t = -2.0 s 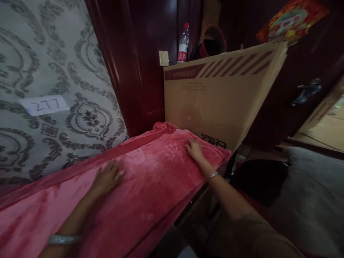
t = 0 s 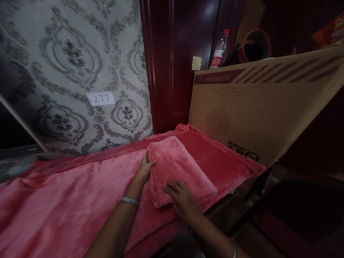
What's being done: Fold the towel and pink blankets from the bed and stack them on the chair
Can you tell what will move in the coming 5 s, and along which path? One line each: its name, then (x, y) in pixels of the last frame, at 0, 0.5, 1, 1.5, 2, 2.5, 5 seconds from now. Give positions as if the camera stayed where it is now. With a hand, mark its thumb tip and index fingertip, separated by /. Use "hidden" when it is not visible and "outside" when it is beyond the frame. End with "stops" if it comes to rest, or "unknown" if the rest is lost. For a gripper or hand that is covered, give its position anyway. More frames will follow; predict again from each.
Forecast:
pink fleece blanket: (110, 193) (103, 203) (119, 205) (112, 209) (110, 212) (99, 205) (139, 187)
left hand: (156, 161)/(149, 149) (132, 162)/(124, 154) (133, 152)/(132, 142) (130, 160)/(129, 154) (127, 166)/(123, 158) (156, 170)/(156, 162) (168, 142)/(164, 143)
right hand: (176, 203)/(162, 189) (165, 227)/(144, 214) (166, 220)/(145, 202) (156, 228)/(140, 217) (189, 214)/(172, 193) (201, 202)/(197, 179) unknown

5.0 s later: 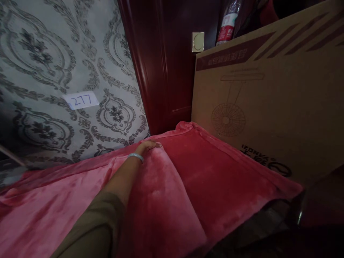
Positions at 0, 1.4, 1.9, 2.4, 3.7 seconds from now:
pink fleece blanket: (126, 204) (96, 230) (83, 244) (73, 257) (120, 204)
left hand: (163, 147)/(160, 147) (114, 165)/(113, 163) unknown

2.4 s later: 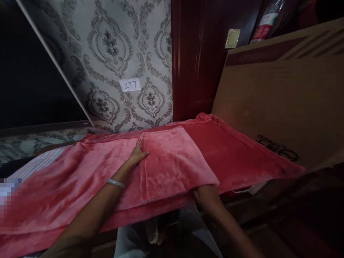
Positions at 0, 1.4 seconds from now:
pink fleece blanket: (132, 178) (158, 156)
left hand: (149, 152)/(140, 139) (184, 133)/(185, 132)
right hand: (192, 190)/(189, 189) (200, 176)/(196, 161)

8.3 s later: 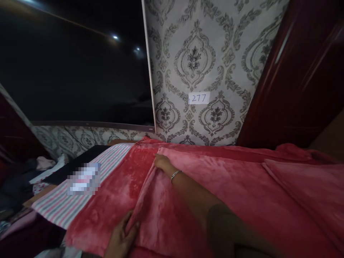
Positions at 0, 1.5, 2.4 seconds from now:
pink fleece blanket: (231, 197) (317, 236) outside
left hand: (139, 220)/(137, 214) outside (245, 223)/(241, 211)
right hand: (154, 165)/(154, 159) (249, 162)/(241, 149) (256, 184)/(247, 166)

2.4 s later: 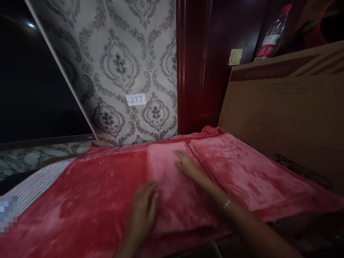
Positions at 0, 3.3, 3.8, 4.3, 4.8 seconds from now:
pink fleece blanket: (210, 179) (168, 185) (176, 175) (180, 173) (189, 175)
right hand: (176, 165)/(173, 153) (244, 188)/(241, 174) (250, 190)/(242, 181) (249, 195)/(245, 180) (257, 193)/(247, 177)

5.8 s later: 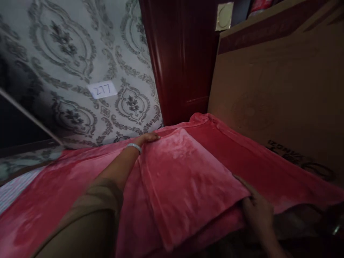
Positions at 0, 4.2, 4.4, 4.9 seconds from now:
pink fleece blanket: (159, 190) (170, 178) (169, 177) (157, 183)
right hand: (244, 193)/(236, 176) (229, 181)/(220, 181) (233, 180)/(226, 184) (246, 198)/(245, 194)

